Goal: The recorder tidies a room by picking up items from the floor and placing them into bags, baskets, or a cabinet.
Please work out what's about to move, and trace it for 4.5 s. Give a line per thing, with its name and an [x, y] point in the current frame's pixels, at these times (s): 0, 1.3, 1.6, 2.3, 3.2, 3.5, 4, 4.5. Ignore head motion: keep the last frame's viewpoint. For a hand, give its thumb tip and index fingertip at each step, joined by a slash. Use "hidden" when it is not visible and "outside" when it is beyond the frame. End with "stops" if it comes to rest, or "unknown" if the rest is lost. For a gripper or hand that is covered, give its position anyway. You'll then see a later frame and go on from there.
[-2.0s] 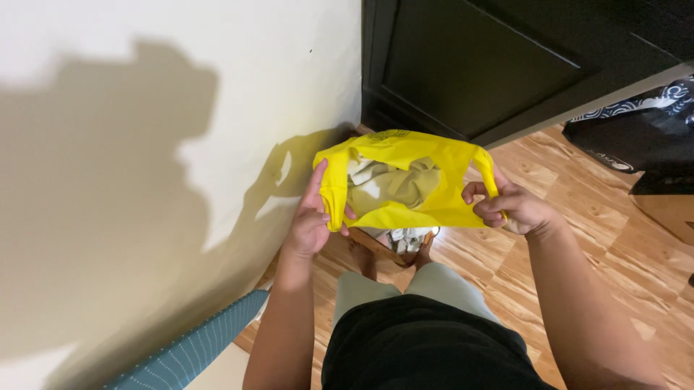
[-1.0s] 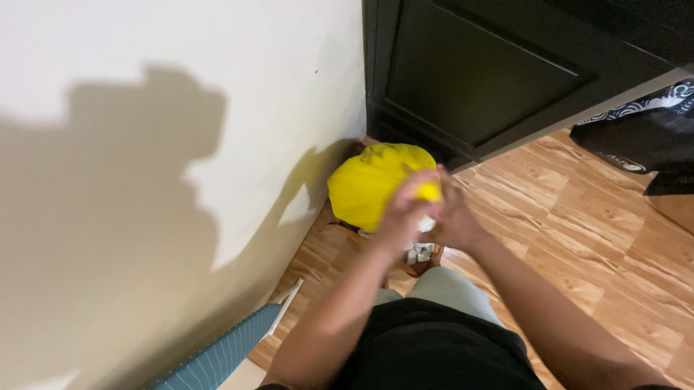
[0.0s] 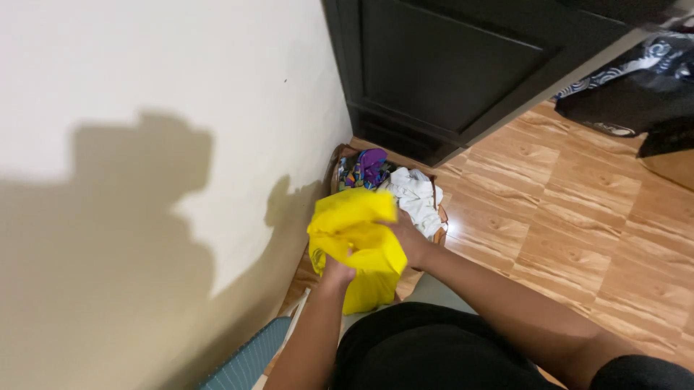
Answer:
yellow tote bag: [358, 251] [614, 275] [609, 253] [688, 169] outside outside stops
left hand: [354, 224]/[361, 210] [630, 293]/[693, 241] outside outside outside outside/[688, 144] [541, 237]/[530, 230] [450, 271]/[444, 263]
right hand: [369, 253]/[359, 227] [639, 280]/[639, 273] outside outside outside outside [580, 238]/[563, 228] [466, 244]/[466, 248]

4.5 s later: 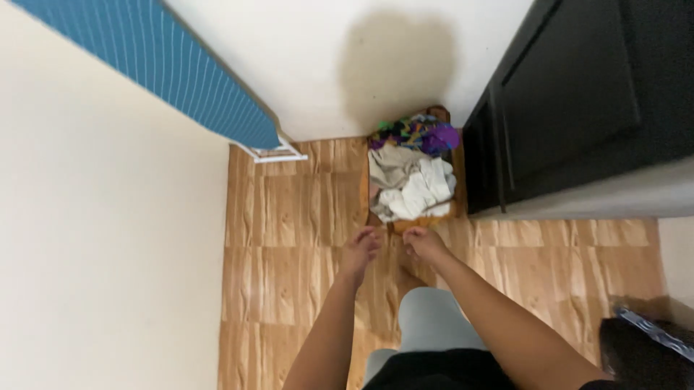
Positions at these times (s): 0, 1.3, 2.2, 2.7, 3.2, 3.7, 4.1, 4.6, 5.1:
brown bag full of clothes: [412, 173] [449, 215] [444, 218] [496, 281] [523, 276] [511, 251] [515, 258] [494, 259] [493, 274]
left hand: [371, 233]/[374, 226] [420, 173]/[424, 168] [424, 164]/[423, 167] [483, 219]/[481, 220] [503, 230]/[507, 231] [515, 216]/[508, 214] [508, 220]/[505, 216] [505, 218]/[504, 217] [528, 275]/[529, 275]
right hand: [406, 237]/[403, 239] [465, 276]/[467, 276] [479, 266]/[474, 262] [517, 339]/[507, 334] [543, 301]/[549, 304] [521, 311]/[528, 324] [564, 310]/[561, 312] [534, 306]/[530, 304] [509, 314]/[509, 319]

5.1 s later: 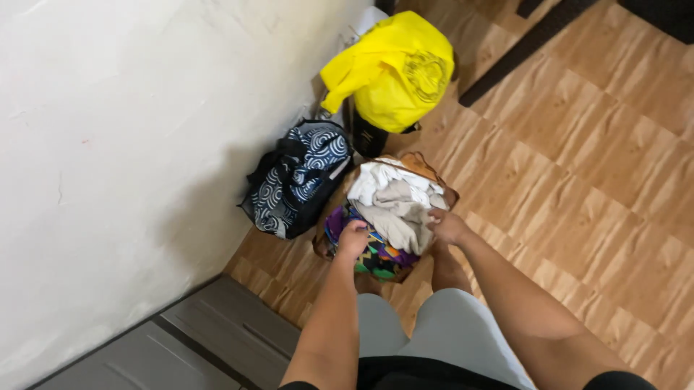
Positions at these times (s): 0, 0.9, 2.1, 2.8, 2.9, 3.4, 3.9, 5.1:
left hand: [369, 229]/[368, 224] [419, 299]/[420, 291] outside outside outside outside outside outside
right hand: [426, 225]/[429, 213] [499, 289]/[494, 276] outside outside outside outside outside outside

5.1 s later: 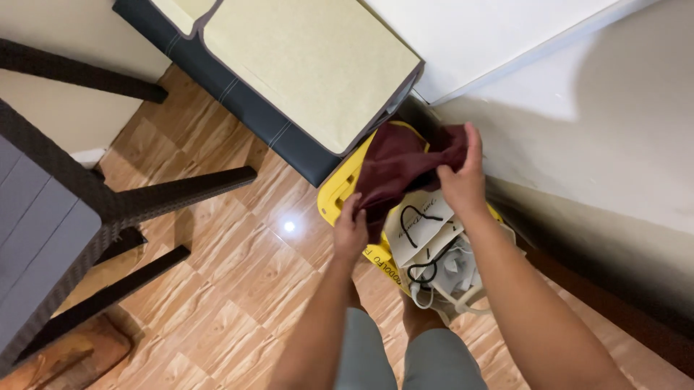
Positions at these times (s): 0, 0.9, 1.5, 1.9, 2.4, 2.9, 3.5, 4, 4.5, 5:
maroon fabric bag: [399, 173] [383, 188] [386, 209] [393, 205] [322, 256] stops
white paper bag with black handles: [418, 225] [418, 225] [418, 225] [418, 225] [399, 235] [379, 253] [360, 307] stops
beige tote bag with rope handles: [461, 273] [461, 273] [461, 273] [461, 273] [461, 273] [461, 273] [422, 302] [402, 329] [405, 335] [421, 350]
left hand: [362, 210]/[359, 195] [367, 239]/[355, 227] [334, 212]/[336, 206] [362, 250]/[356, 241] [385, 260]/[391, 249] [369, 278]/[344, 233] [398, 320]/[408, 297] [352, 285]/[345, 269] [339, 298]/[339, 292] [339, 289]/[340, 275]
right hand: [445, 167]/[470, 123] [432, 185]/[433, 157] [450, 184]/[453, 175] [439, 185]/[440, 159] [418, 257]/[407, 243] [402, 257]/[389, 244] [421, 285]/[418, 276] [384, 295]/[381, 280] [402, 312]/[398, 287] [397, 312]/[396, 289]

